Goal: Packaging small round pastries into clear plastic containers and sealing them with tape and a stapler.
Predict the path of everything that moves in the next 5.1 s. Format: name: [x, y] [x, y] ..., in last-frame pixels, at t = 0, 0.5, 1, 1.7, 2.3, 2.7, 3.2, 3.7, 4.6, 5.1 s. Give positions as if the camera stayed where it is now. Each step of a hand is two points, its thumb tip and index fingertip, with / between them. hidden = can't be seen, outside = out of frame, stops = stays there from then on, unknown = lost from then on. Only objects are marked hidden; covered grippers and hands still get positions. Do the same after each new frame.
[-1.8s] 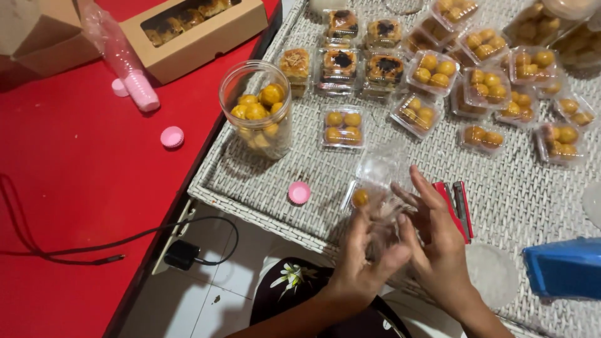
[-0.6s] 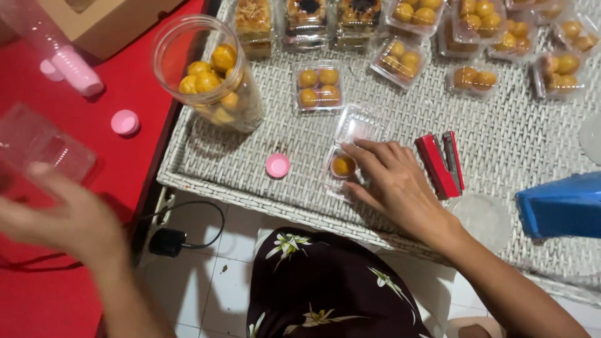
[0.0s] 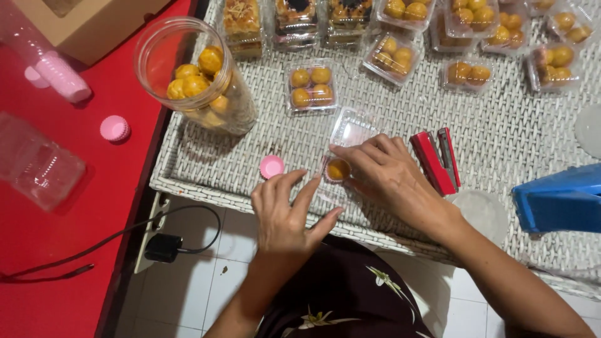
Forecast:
clear jar of round pastries: [196, 78] [196, 78] [196, 78] [216, 101] [210, 101] stops
clear clamshell container holding pastries: [347, 153] [345, 151] [337, 150] [328, 146] stops
small stack of pink paper cups: [272, 167] [272, 167] [272, 167] [270, 168] [272, 180] [276, 181] [285, 181] [291, 172] [281, 166] [281, 166]
pink paper cup: hidden hidden hidden hidden hidden hidden [283, 177] [301, 141] [242, 182] [244, 177]
left hand: [342, 209]/[319, 179] [342, 205]/[337, 191] [238, 124]/[117, 99] [234, 152]/[174, 128] [259, 189]/[271, 161] [258, 183]/[282, 161] [279, 186]/[287, 162] [282, 172]/[276, 149] [217, 181]/[245, 161] [226, 176]/[240, 167]
right hand: [345, 182]/[334, 150] [336, 182]/[335, 160] [340, 167]/[340, 145] [274, 185]/[284, 183] [274, 201]/[266, 194] [278, 197]/[267, 196] [300, 185]/[300, 181] [314, 137]/[311, 141] [214, 125]/[213, 95] [207, 125]/[230, 113]

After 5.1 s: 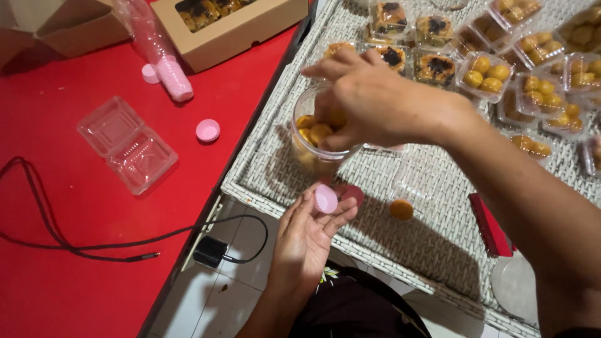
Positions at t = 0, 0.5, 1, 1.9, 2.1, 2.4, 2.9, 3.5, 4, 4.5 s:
clear clamshell container holding pastries: [408, 192] [408, 192] [408, 192] [408, 192] [408, 192] [408, 192] [422, 194] [427, 194] [426, 193] [434, 183]
pink paper cup: [325, 199] [365, 218] [397, 230] [419, 279] [425, 266] [433, 248] [427, 222] hidden hidden hidden
round golden pastry: hidden [388, 218] [410, 229] [424, 269] [428, 268] [441, 240] [433, 216] [430, 214] [429, 213] [435, 214]
left hand: [309, 195]/[322, 189] [353, 209]/[367, 195] [387, 223]/[396, 206] [417, 262]/[418, 239] [422, 265]/[420, 242] [423, 250]/[416, 233] [409, 228]/[414, 206] [412, 219]/[416, 204] [410, 219]/[410, 209] [417, 222]/[412, 210]
right hand: [322, 148]/[339, 142] [386, 235]/[385, 207] [402, 238]/[412, 209] [421, 286]/[425, 256] [428, 285]/[431, 259] [439, 256]/[445, 238] [428, 229]/[436, 213] [424, 221]/[439, 215] [420, 220]/[437, 216] [437, 216]/[460, 220]

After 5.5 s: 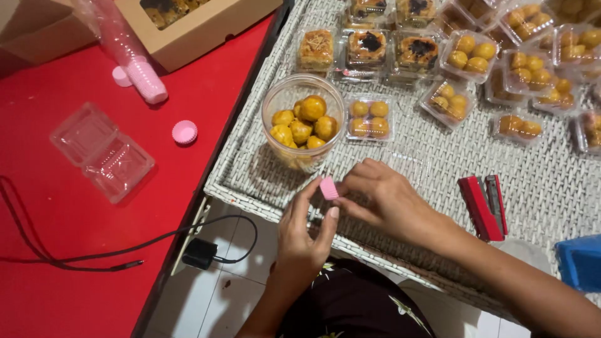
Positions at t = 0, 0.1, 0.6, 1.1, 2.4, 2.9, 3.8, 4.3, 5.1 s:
small stack of pink paper cups: [329, 189] [335, 193] [364, 205] [373, 205] [371, 208] [356, 196] [347, 196] stops
pink paper cup: hidden hidden hidden hidden hidden [373, 199] [341, 203] [300, 203] [290, 201]
left hand: [333, 211]/[320, 179] [340, 211]/[332, 177] [364, 217]/[367, 195] [369, 216]/[375, 198] [371, 219]/[375, 199] [356, 198]/[361, 186] [325, 200]/[338, 181] [283, 204]/[292, 190] [273, 203]/[282, 188]
right hand: [339, 202]/[344, 198] [344, 211]/[346, 204] [369, 233]/[367, 214] [382, 230]/[373, 215] [384, 228]/[374, 219] [382, 208]/[384, 205] [349, 217]/[354, 210] [292, 130]/[287, 115] [318, 132]/[330, 101]

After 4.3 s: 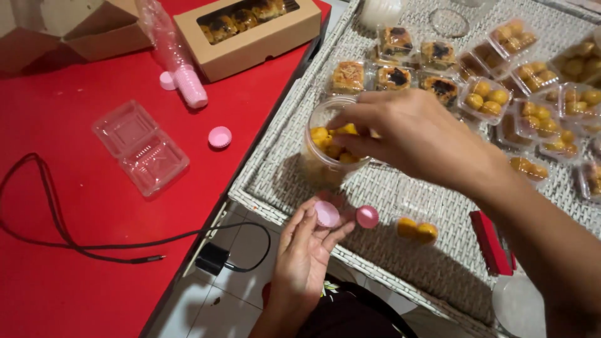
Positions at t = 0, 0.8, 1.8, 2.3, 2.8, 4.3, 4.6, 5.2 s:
pink paper cup: [326, 214] [317, 212] [331, 211] [361, 227] [390, 243] [432, 253] [431, 250] [426, 248]
round golden pastry: hidden hidden [374, 145] [383, 222] [396, 236] [438, 246] [437, 245] [430, 242]
left hand: [310, 213]/[319, 201] [302, 212]/[310, 198] [316, 211]/[333, 188] [369, 220]/[379, 203] [388, 228]/[394, 208] [413, 243]/[421, 224] [409, 239]/[422, 224] [414, 234]/[423, 220]
right hand: [339, 143]/[334, 130] [354, 150]/[366, 123] [364, 150]/[388, 141] [376, 232]/[403, 224] [402, 245]/[410, 232] [437, 260]/[448, 239] [437, 256]/[442, 235] [440, 252]/[435, 236]

